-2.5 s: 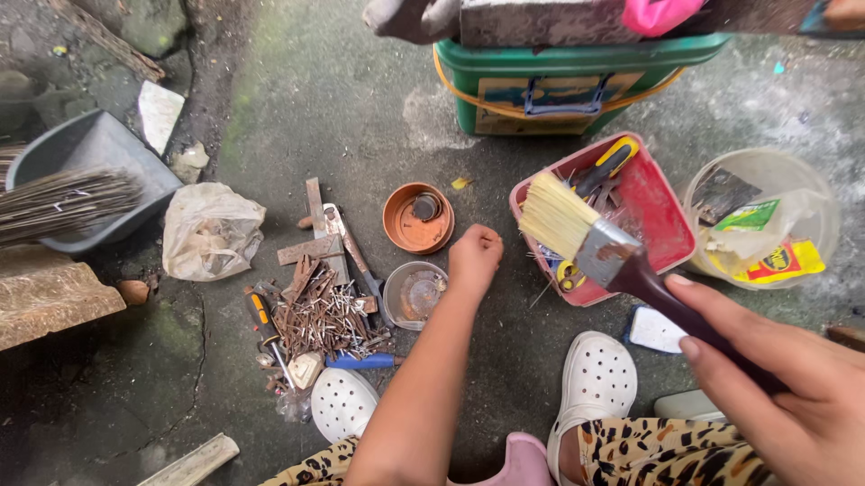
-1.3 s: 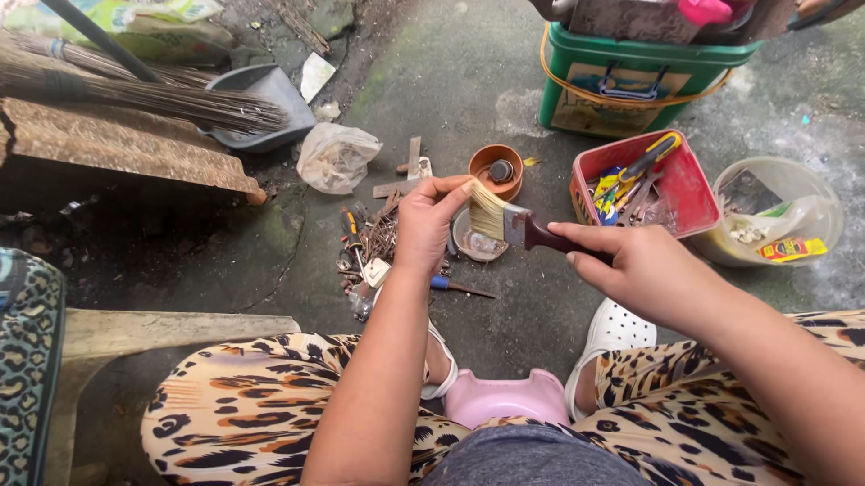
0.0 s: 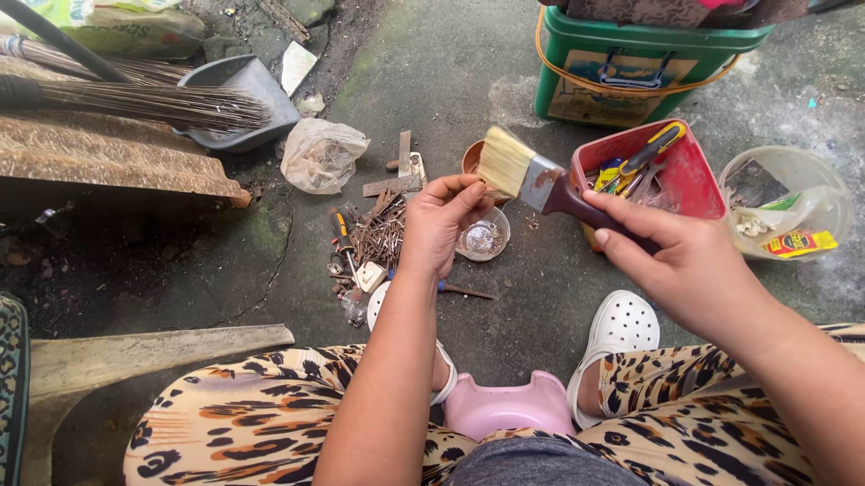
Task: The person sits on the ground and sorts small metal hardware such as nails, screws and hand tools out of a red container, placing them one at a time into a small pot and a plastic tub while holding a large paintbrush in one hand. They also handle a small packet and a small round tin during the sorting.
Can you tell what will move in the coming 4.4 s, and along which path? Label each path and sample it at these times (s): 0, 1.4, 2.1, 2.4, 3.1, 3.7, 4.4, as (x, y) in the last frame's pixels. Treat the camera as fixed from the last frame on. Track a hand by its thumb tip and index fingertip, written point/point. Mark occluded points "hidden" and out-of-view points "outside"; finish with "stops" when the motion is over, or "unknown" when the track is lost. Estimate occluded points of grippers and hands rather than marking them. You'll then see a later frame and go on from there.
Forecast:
paintbrush with dark maroon handle: (554, 192) (553, 218) (618, 157) (658, 157) (646, 186) (676, 164) (567, 216)
left hand: (476, 188)/(476, 181) (483, 189)/(478, 173) (489, 176)/(479, 172) (473, 153)/(468, 154) (533, 223)/(533, 224) (549, 208)/(548, 205) (503, 179)/(505, 170)
right hand: (603, 247)/(592, 201) (601, 275)/(579, 221) (668, 223)/(669, 169) (709, 221)/(706, 163) (709, 248)/(705, 197) (723, 227)/(720, 171) (612, 268)/(588, 217)

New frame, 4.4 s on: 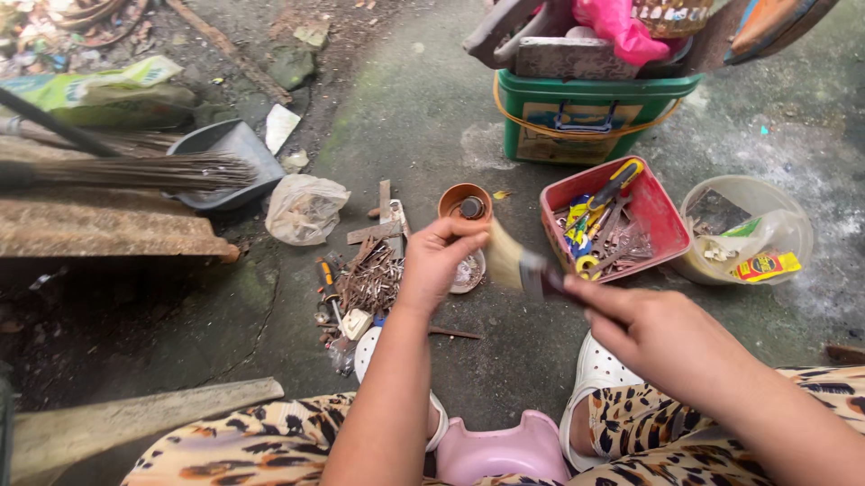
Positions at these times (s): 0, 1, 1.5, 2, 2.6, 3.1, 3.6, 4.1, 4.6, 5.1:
paintbrush with dark maroon handle: (541, 274) (509, 298) (521, 288) (557, 275) (583, 225) (584, 223) (587, 215) (572, 194) (539, 258) (712, 261)
left hand: (483, 237)/(484, 228) (440, 257)/(446, 247) (464, 260)/(467, 254) (454, 248)/(462, 243) (512, 261)/(517, 259) (523, 266)/(523, 266) (536, 220)/(535, 215) (502, 213)/(505, 209) (485, 228)/(486, 217) (601, 213)/(605, 203)
right hand: (587, 322)/(560, 273) (559, 346)/(538, 299) (569, 336)/(546, 288) (609, 316)/(593, 277) (629, 276)/(622, 236) (622, 273)/(622, 233) (613, 249)/(613, 217) (598, 249)/(602, 207) (581, 298)/(564, 258) (755, 344)/(758, 282)

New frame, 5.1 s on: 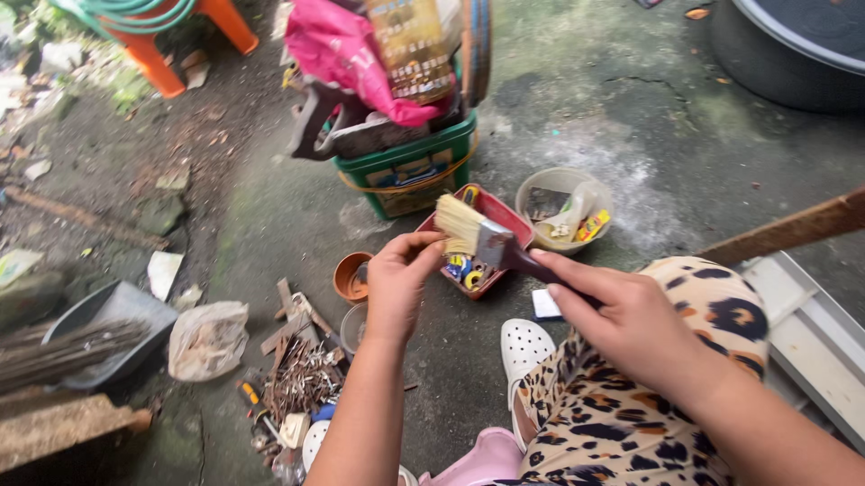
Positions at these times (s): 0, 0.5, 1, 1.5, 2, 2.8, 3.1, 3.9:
paintbrush with dark maroon handle: (504, 250) (710, 259) (771, 280) (761, 288) (749, 282) (616, 258) (586, 216) (465, 229)
small dark metal fastener: hidden hidden hidden (675, 204) (681, 190) (527, 187) (485, 208) hidden
left hand: (437, 245)/(438, 235) (626, 193)/(629, 183) (677, 215)/(680, 205) (666, 207)/(667, 194) (667, 193)/(668, 180) (518, 188)/(523, 180) (470, 211)/(472, 203) (370, 289)/(361, 293)
right hand: (556, 296)/(539, 251) (760, 336)/(749, 272) (808, 370)/(822, 308) (798, 372)/(802, 314) (779, 362)/(785, 304) (685, 332)/(669, 270) (661, 298)/(650, 232) (523, 253)/(505, 224)

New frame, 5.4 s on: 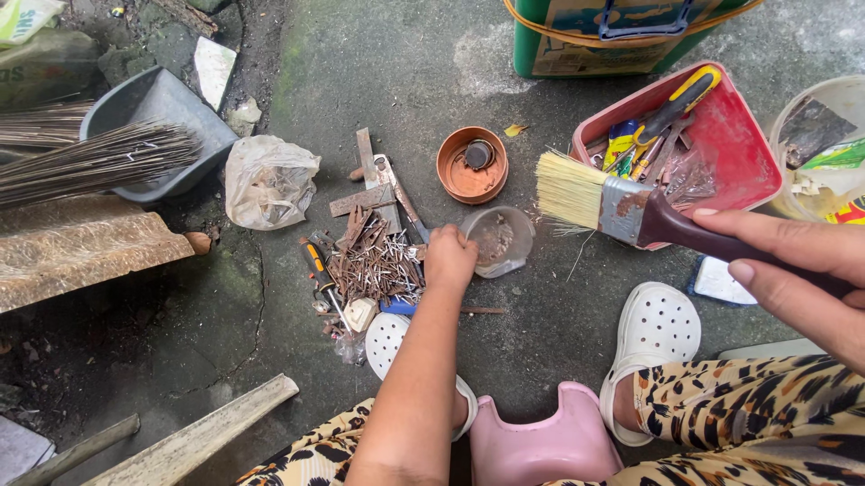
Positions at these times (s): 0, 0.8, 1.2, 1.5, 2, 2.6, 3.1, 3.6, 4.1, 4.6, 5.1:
paintbrush with dark maroon handle: (641, 216) (635, 231) (634, 232) (636, 215) (578, 317) (518, 257) (536, 252) (512, 315) outside outside outside
left hand: (471, 245)/(460, 243) (495, 232)/(496, 229) (502, 239)/(499, 231) (504, 224)/(504, 220) (484, 228)/(493, 209) (459, 237)/(495, 224) (469, 243)/(506, 231) (460, 239)/(475, 213) outside/(25, 468) outside outside
right hand: (737, 273)/(710, 226) (734, 290)/(700, 238) (730, 289)/(709, 241) (729, 268)/(696, 213) (627, 358)/(589, 302) (578, 336)/(566, 274) (591, 319)/(588, 273) (565, 365)/(554, 310) outside outside outside

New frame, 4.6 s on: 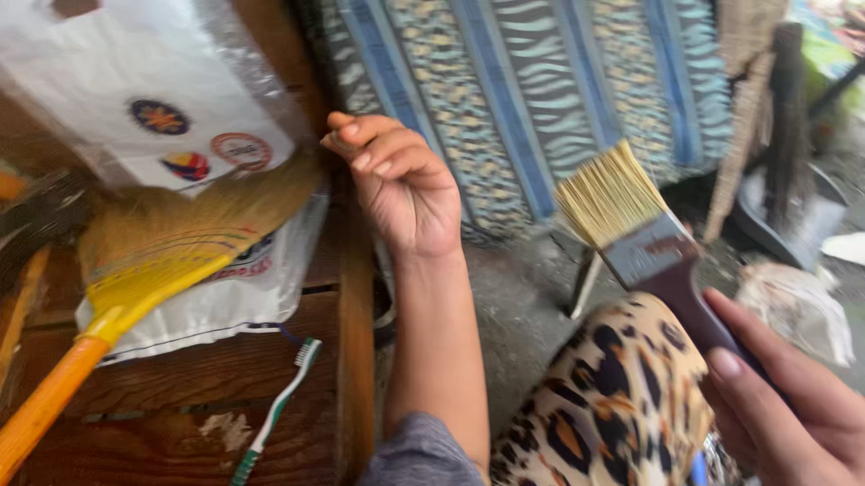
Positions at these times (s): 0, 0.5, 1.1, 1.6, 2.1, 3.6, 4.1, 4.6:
paintbrush with dark maroon handle: (660, 265) (389, 269) outside outside outside outside outside outside
left hand: (334, 137)/(335, 122) (237, 269)/(224, 231) outside outside outside outside outside outside
right hand: (720, 374)/(716, 321) (479, 331)/(461, 275) outside outside outside outside outside outside

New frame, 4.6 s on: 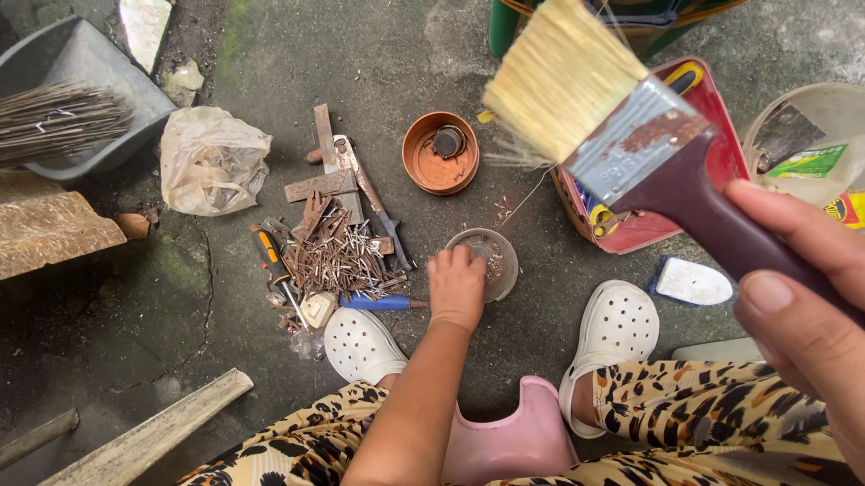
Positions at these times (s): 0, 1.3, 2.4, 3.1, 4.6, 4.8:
paintbrush with dark maroon handle: (654, 161) (583, 203) (505, 389) (513, 395) (518, 360) (483, 428)
left hand: (476, 273)/(478, 266) (479, 261)/(476, 257) (433, 283)/(436, 264) (446, 301)/(443, 278) (412, 301)/(410, 297) (401, 290)/(402, 288)
right hand: (759, 291)/(762, 221) (649, 297)/(641, 233) (581, 458)/(558, 411) (586, 458)/(559, 407) (577, 445)/(563, 385) (555, 460)/(521, 407)

